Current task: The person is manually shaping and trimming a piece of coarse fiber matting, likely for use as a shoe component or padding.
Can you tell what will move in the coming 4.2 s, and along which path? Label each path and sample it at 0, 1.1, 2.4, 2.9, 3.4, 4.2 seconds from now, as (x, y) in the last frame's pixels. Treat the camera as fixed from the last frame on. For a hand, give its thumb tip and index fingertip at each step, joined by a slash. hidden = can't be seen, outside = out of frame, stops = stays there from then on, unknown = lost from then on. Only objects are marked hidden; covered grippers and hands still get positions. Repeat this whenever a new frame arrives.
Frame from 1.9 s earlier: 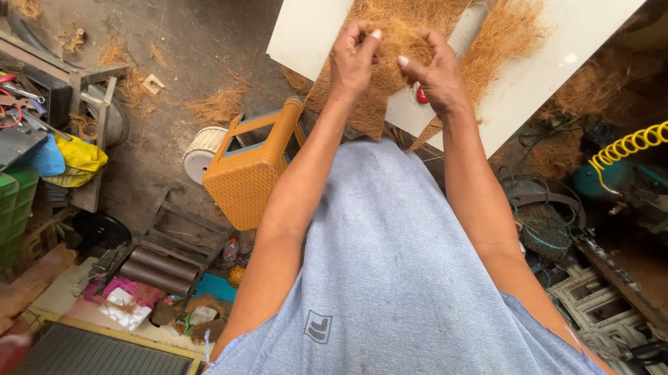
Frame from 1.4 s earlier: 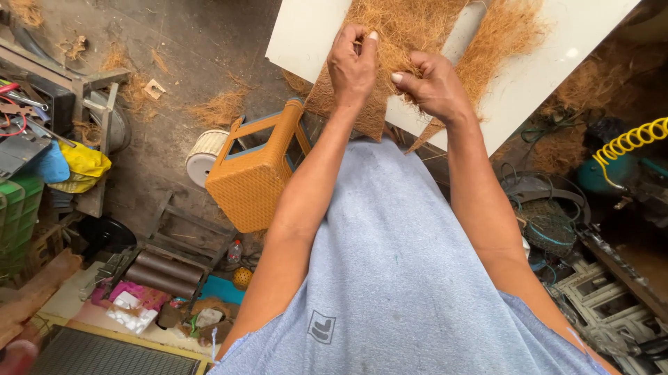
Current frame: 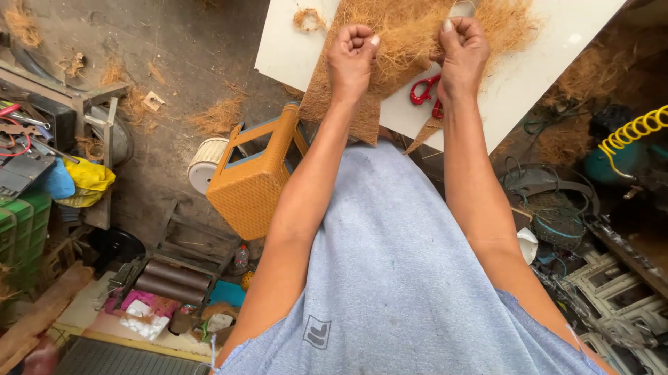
loose coir fiber tuft: (407, 44) (406, 47) (415, 24) (406, 20) hidden hidden
loose coir fiber tuft: hidden hidden hidden hidden (484, 62) (541, 73)
bundle of coir fibers: (506, 26) (506, 26) (506, 26) (506, 26) (511, 27) (549, 36)
left hand: (377, 38)/(372, 32) (385, 68)/(382, 48) outside (412, 61)/(420, 24) (475, 66)/(467, 45) (542, 28)/(513, 48)
right hand: (443, 21)/(446, 23) (436, 21)/(432, 36) (459, 2)/outside (516, 28)/(522, 14) (492, 54)/(501, 57) (572, 68)/(569, 58)

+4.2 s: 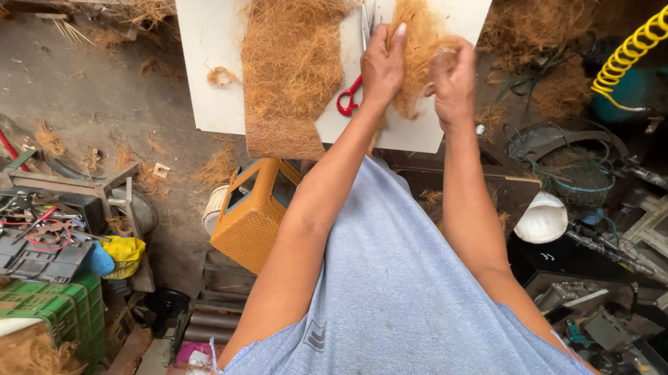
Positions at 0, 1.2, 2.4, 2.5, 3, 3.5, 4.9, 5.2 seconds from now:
loose coir fiber tuft: (420, 65) (337, 81) (294, 82) (291, 83) (287, 96) (293, 92) (296, 87) (304, 76)
bundle of coir fibers: (417, 29) (420, 13) stops
left hand: (400, 27)/(392, 49) (314, 94)/(325, 78) (247, 93)/(244, 95) (243, 93)/(239, 94) (263, 106)/(254, 101) (273, 111)/(261, 99) (286, 130)/(278, 113) (299, 120)/(292, 102)
right hand: (432, 55)/(443, 42) (335, 82)/(333, 74) (307, 64)/(311, 63) (305, 66)/(309, 63) (278, 114)/(287, 86) (288, 101)/(293, 76) (304, 91)/(309, 78) (328, 70)/(329, 68)

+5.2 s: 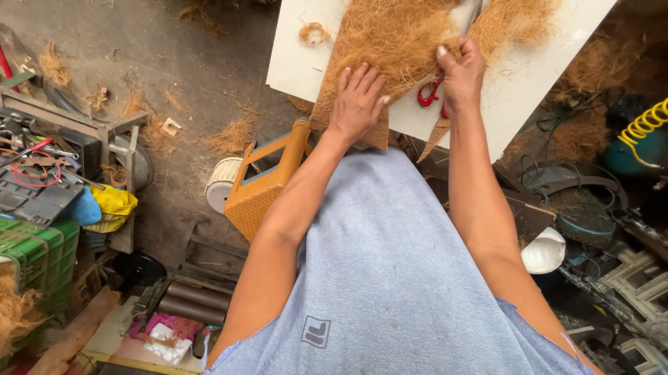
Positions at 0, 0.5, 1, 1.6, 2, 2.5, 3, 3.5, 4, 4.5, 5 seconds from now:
loose coir fiber tuft: (402, 52) (407, 40) (422, 36) (413, 35) (412, 29) (406, 33) (406, 37) (406, 37) (388, 43) (387, 49) (383, 50)
left hand: (389, 95)/(385, 75) (409, 79)/(408, 59) (414, 14)/(411, 25) outside outside outside (385, 26)/outside (376, 63)/(376, 39) (373, 81)/(370, 78) (370, 84)/(370, 83) (351, 90)/(353, 92)
right hand: (438, 50)/(444, 47) (454, 25)/(458, 24) (455, 16)/(458, 12) (438, 2)/(448, 0) outside (447, 6)/outside (435, 57)/(448, 52) (438, 58)/(448, 59) (379, 84)/(379, 78) (385, 71)/(384, 75) (399, 64)/(401, 73)

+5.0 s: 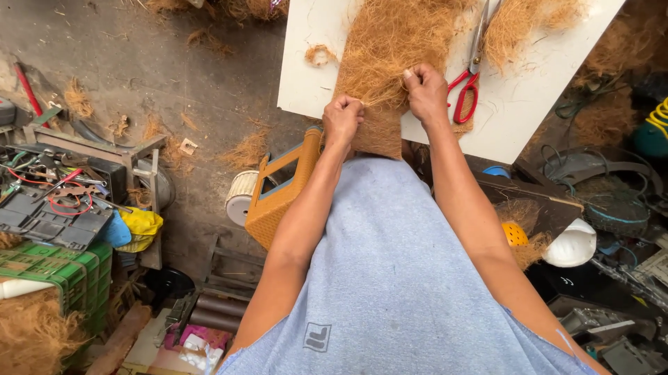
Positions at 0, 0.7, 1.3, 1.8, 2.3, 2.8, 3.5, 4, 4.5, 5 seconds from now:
loose coir fiber tuft: (388, 65) (406, 51) (418, 53) hidden hidden hidden hidden hidden hidden hidden
loose coir fiber tuft: hidden hidden hidden (644, 53) outside (398, 123) (370, 124) (373, 120) (372, 123) (375, 118)
bundle of coir fibers: (522, 21) (522, 21) (545, 24) (572, 41) (543, 48) (514, 55) stops
left hand: (360, 105)/(362, 107) (393, 100)/(390, 68) (485, 79)/(509, 50) (559, 26)/(580, 32) (556, 45)/outside (390, 126)/(385, 120) (348, 113)/(346, 114) (355, 111)/(356, 109) (361, 116)/(354, 114) (347, 110)/(347, 108)
right hand: (405, 75)/(408, 84) (424, 87)/(422, 85) (548, 39)/(540, 37) outside/(665, 47) outside (412, 120)/(415, 122) (386, 112)/(390, 114) (391, 107)/(393, 108) (384, 115)/(391, 111) (396, 109)/(403, 107)

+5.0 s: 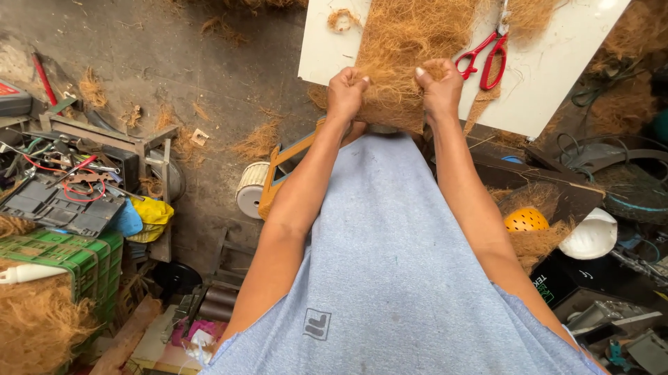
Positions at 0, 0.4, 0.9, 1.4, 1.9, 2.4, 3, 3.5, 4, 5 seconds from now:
brown coir mat sheet: (399, 68) (399, 68) (399, 68) (399, 68) (399, 68) (401, 76) (414, 78) (408, 91) (424, 72) (429, 63)
red-handled scissors: (497, 40) (497, 40) (497, 40) (497, 40) (492, 41) (525, 46) (537, 38) (536, 45) stops
loose coir fiber tuft: (395, 81) (397, 78) (405, 69) (412, 68) (415, 57) hidden hidden hidden hidden hidden
left hand: (364, 76)/(364, 74) (369, 77)/(362, 63) (393, 90)/(400, 74) (391, 81)/(390, 79) (394, 95)/(391, 87) (355, 102)/(336, 97) (379, 110)/(373, 111) (371, 114)/(372, 105) (384, 65)/(392, 43) (457, 41)/outside
right hand: (416, 71)/(424, 67) (425, 87)/(431, 67) (407, 77)/(413, 75) (439, 63)/(438, 66) (489, 55)/(499, 53) (521, 45)/(539, 34) (548, 40)/(569, 22) (450, 87)/(460, 85) (460, 70)/(470, 57) outside

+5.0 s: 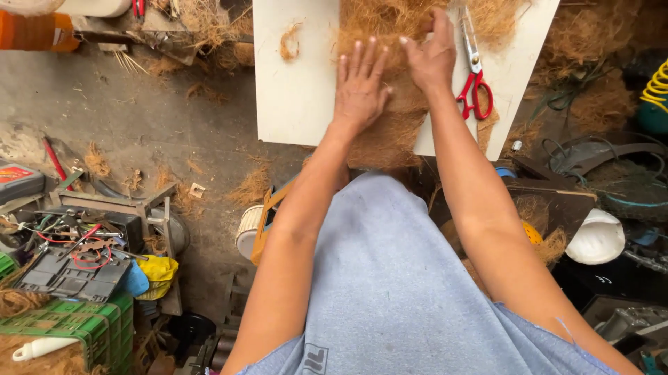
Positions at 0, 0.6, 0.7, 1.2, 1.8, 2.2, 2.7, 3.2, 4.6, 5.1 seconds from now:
bundle of coir fibers: (493, 19) (493, 19) (493, 19) (493, 19) (486, 13) (569, 24) (386, 101) (378, 86) (393, 76) (391, 72)
left hand: (393, 85)/(385, 46) (376, 20)/outside (371, 12)/(379, 14) (375, 17)/(380, 14) (410, 75)/(404, 36) (404, 86)/(393, 59) (368, 107)/(367, 108) (351, 105)/(348, 108) (362, 100)/(348, 73) (340, 88)/(356, 65)
right hand: (407, 36)/(430, 10) (423, 1)/(426, 2) outside/(442, 0) outside outside (576, 21)/(592, 7) (399, 101)/(400, 104) (378, 91)/(378, 83) (424, 59)/(424, 83) (420, 58)/(422, 82)

